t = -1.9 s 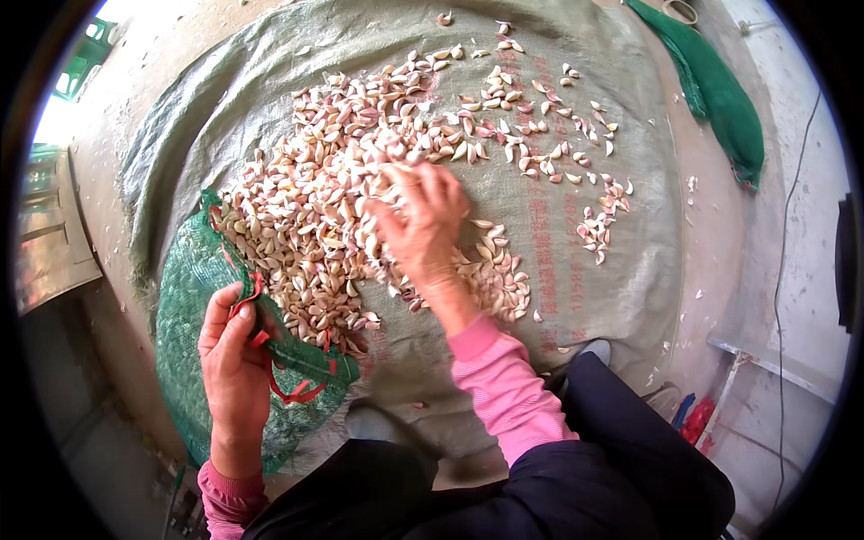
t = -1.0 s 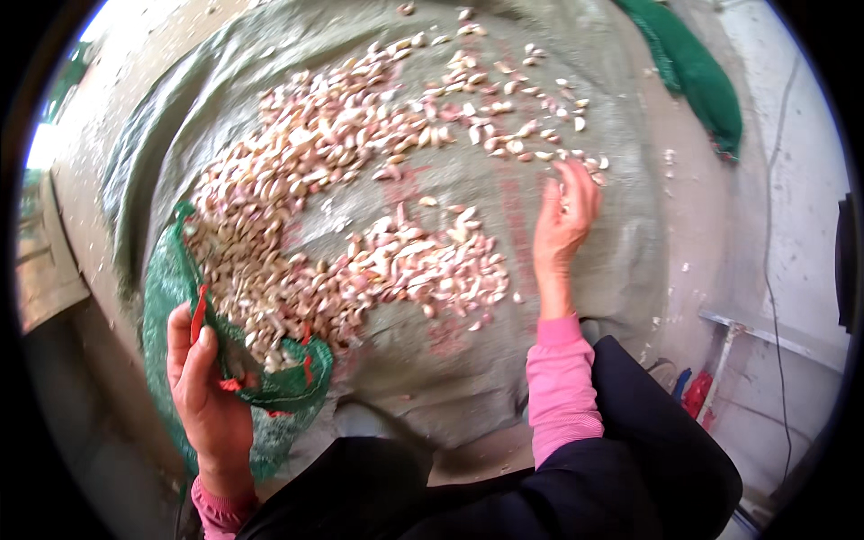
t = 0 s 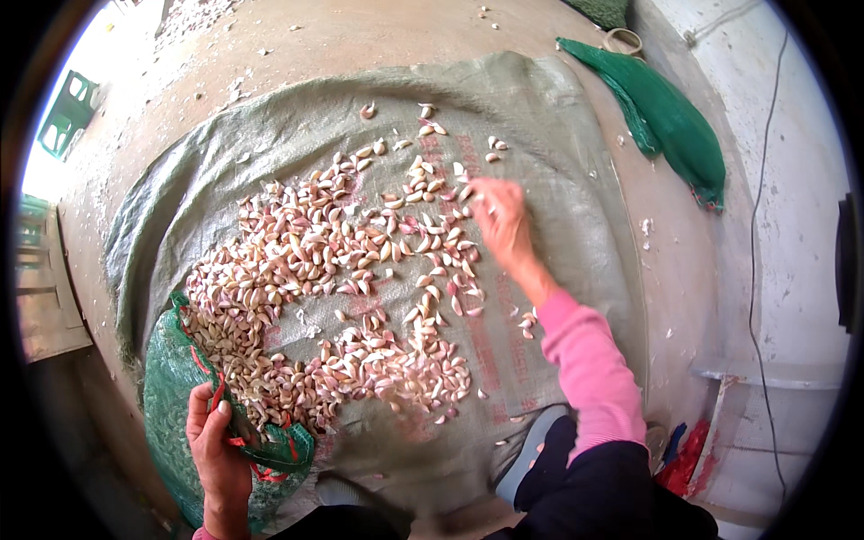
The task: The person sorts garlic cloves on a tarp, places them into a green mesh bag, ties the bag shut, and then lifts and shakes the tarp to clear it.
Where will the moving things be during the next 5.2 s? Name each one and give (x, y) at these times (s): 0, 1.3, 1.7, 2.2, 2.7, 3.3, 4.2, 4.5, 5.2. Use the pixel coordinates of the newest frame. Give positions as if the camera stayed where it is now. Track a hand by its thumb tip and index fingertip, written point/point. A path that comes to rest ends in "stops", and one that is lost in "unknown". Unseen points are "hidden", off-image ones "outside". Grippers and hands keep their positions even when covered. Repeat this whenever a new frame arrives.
green mesh bag with red drawstring: (209, 412) (177, 409) (170, 410) (177, 414) (197, 415) (192, 418) (177, 417) (175, 410) (171, 430)
pile of garlic cloves: (331, 283) (265, 311) (279, 313) (293, 306) (270, 337) (283, 338) (244, 354) (228, 371) (237, 393)
left hand: (220, 404)/(213, 385) (207, 414)/(207, 404) (191, 417)/(195, 408) (180, 432)/(170, 410) (190, 430)/(180, 406) (201, 420)/(192, 388) (205, 419)/(196, 386) (206, 422)/(197, 383) (158, 463)/(140, 414)
right hand: (475, 203)/(475, 185) (294, 244)/(289, 234) (253, 193)/(253, 191) (192, 289)/(195, 283) (318, 285)/(307, 278) (333, 238)/(326, 218) (278, 309)/(273, 285) (232, 382)/(218, 355) (210, 479)/(202, 471)

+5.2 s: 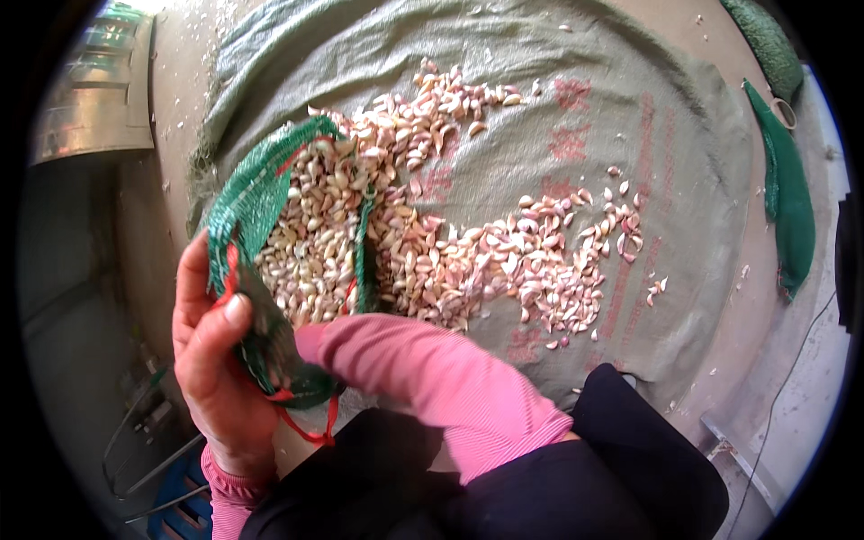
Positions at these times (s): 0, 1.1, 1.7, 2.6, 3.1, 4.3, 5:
green mesh bag with red drawstring: (277, 256) (322, 278) (328, 283) (312, 272) (318, 269) (331, 274) (339, 282)
pile of garlic cloves: (432, 229) (457, 245) (464, 211) (455, 184) (469, 199) (495, 203) (486, 194)
left hand: (232, 306)/(223, 222) (220, 291)/(229, 219) (244, 308)/(243, 236) (295, 289)/(293, 221) (290, 286)/(292, 222) (319, 248)/(334, 192) (327, 252)/(331, 196)
right hand: (245, 335)/(238, 323) (420, 367)/(407, 358) (475, 263)/(458, 256) (466, 199)/(460, 179) (548, 172)/(546, 156) (579, 327)/(583, 318) (543, 221)/(536, 196)

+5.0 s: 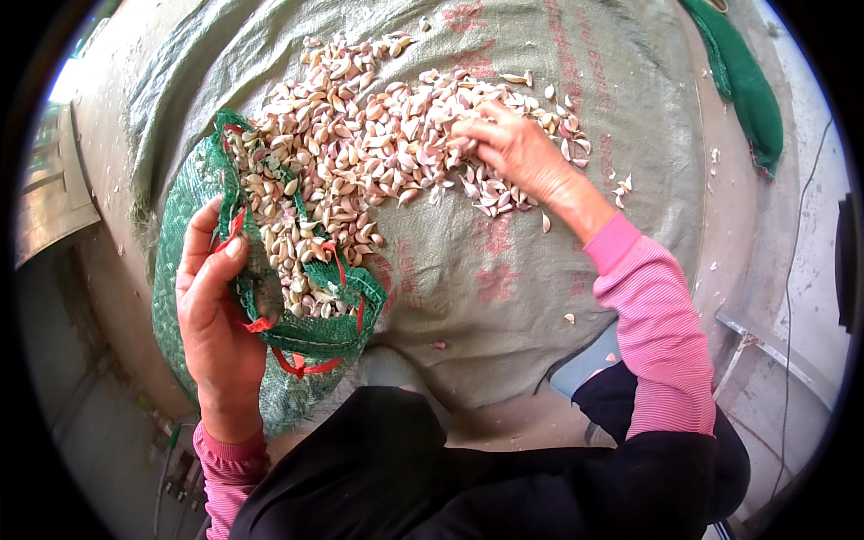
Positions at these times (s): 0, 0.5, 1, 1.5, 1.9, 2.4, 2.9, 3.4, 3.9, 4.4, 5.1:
green mesh bag with red drawstring: (257, 270) (257, 271) (251, 272) (251, 272) (252, 268) (258, 269) (255, 269) (263, 271) (275, 303) (247, 269) (254, 259)
pile of garlic cloves: (398, 142) (397, 137) (401, 137) (397, 136) (397, 136) (397, 136) (397, 136) (397, 136) (397, 136) (388, 131) (334, 151)
left hand: (233, 243)/(229, 191) (238, 236)/(242, 186) (222, 245)/(227, 190) (223, 254)/(220, 205) (225, 253)/(223, 203) (220, 257)/(219, 208) (221, 260)/(217, 210) (221, 258)/(220, 210) (235, 254)/(233, 210) (255, 257)/(249, 207) (226, 274)/(218, 214)
right hand: (473, 153)/(457, 129) (483, 202)/(472, 185) (496, 210)/(492, 200) (455, 181)/(456, 180) (465, 179)/(449, 168) (454, 243)/(451, 234) (488, 157)/(471, 146) (467, 167)/(465, 153) (183, 24)/outside (456, 113)/(487, 81) (230, 276)/(221, 270)

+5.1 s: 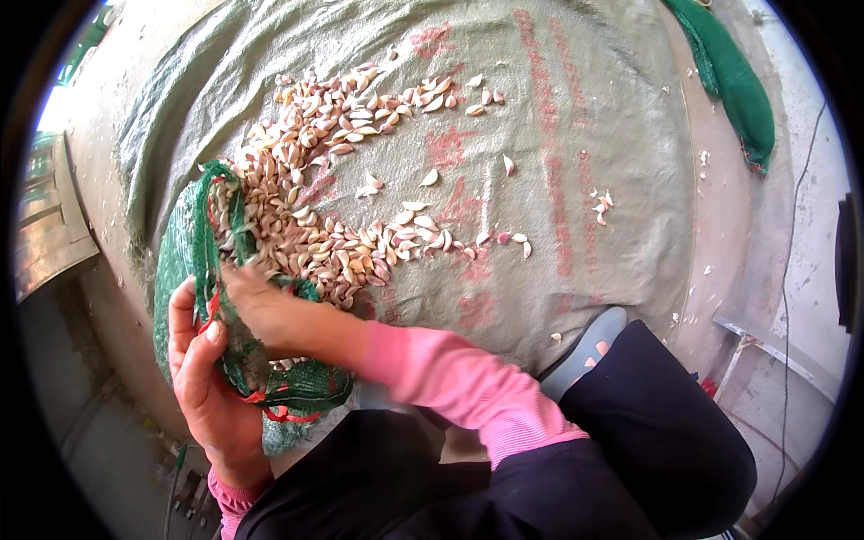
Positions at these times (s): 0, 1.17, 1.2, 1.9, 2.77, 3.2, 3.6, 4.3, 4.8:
green mesh bag with red drawstring: (236, 310) (251, 335) (252, 335) (232, 344) (189, 312) (192, 305) (191, 328) (193, 381) (185, 402)
pile of garlic cloves: (311, 189) (310, 218) (310, 218) (310, 218) (286, 197) (300, 223) (294, 235) stops
left hand: (213, 327)/(201, 271) (213, 310)/(211, 258) (212, 308)/(212, 255) (198, 325)/(191, 276) (214, 317)/(208, 285) (216, 298)/(213, 259) (183, 344)/(173, 303) (149, 414)/(143, 389) (132, 456)/(123, 433)
right hand: (222, 316)/(214, 310) (461, 349)/(450, 338) (456, 365)/(447, 358) (395, 346)/(380, 335) (274, 139)/(274, 119) (241, 219)/(236, 199) (251, 271)/(240, 262) (251, 286)/(270, 269) (235, 314)/(249, 318)

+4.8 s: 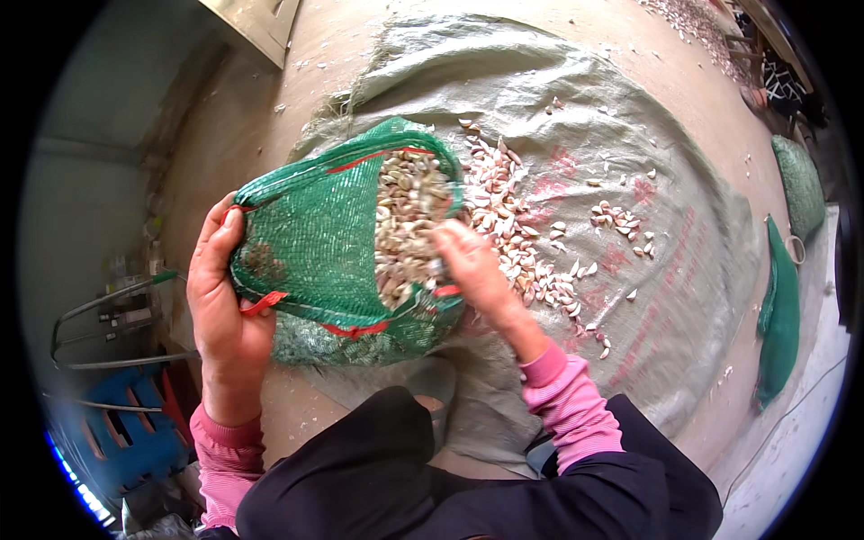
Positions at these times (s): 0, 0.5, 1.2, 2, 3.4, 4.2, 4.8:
green mesh bag with red drawstring: (344, 246) (237, 283) (349, 271) (347, 262) (397, 241) (392, 249) (444, 245)
pile of garlic cloves: (513, 223) (513, 223) (513, 223) (513, 223) (552, 250) (577, 244) (568, 242)
left hand: (221, 219)/(234, 194) (72, 295)/(72, 264) (384, 276)/(393, 272) (285, 196)/(277, 196) (451, 264)/(476, 228) (345, 225)/(352, 192) (405, 235)/(436, 205)
right hand: (433, 233)/(431, 246) (217, 365)/(234, 351) (324, 378)/(330, 367) (416, 286)/(410, 273) (546, 264)/(553, 243) (507, 248)/(506, 233) (386, 280)/(381, 271)

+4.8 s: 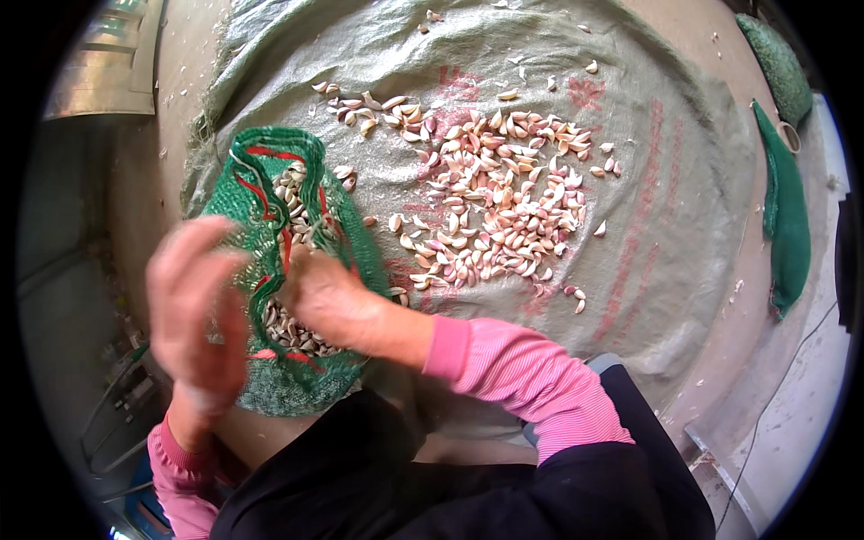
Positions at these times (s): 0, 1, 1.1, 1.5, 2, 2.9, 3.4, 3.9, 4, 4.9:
green mesh bag with red drawstring: (283, 277) (261, 291) (261, 285) (270, 275) (270, 275) (265, 268) (267, 266) (281, 269) (281, 269) (271, 269)
pile of garlic cloves: (499, 196) (499, 196) (499, 196) (497, 155) (506, 197) (484, 194) (498, 211) (471, 206) stops
left hand: (225, 295)/(226, 255) (219, 344)/(185, 331) (238, 349)/(206, 316) (309, 228)/(308, 161) (422, 217)/(429, 152) (339, 388)/(325, 332) (325, 361)/(322, 326) (253, 271)/(243, 197) (248, 274)/(238, 199) (292, 379)/(311, 361)
right hand: (291, 300)/(285, 290) (394, 235)/(381, 221) (351, 211)/(332, 196) (334, 138)/(320, 118) (534, 166)/(544, 127) (385, 248)/(360, 234) (333, 273)/(322, 261) (464, 273)/(471, 193) (437, 259)/(432, 193) (273, 300)/(269, 288)

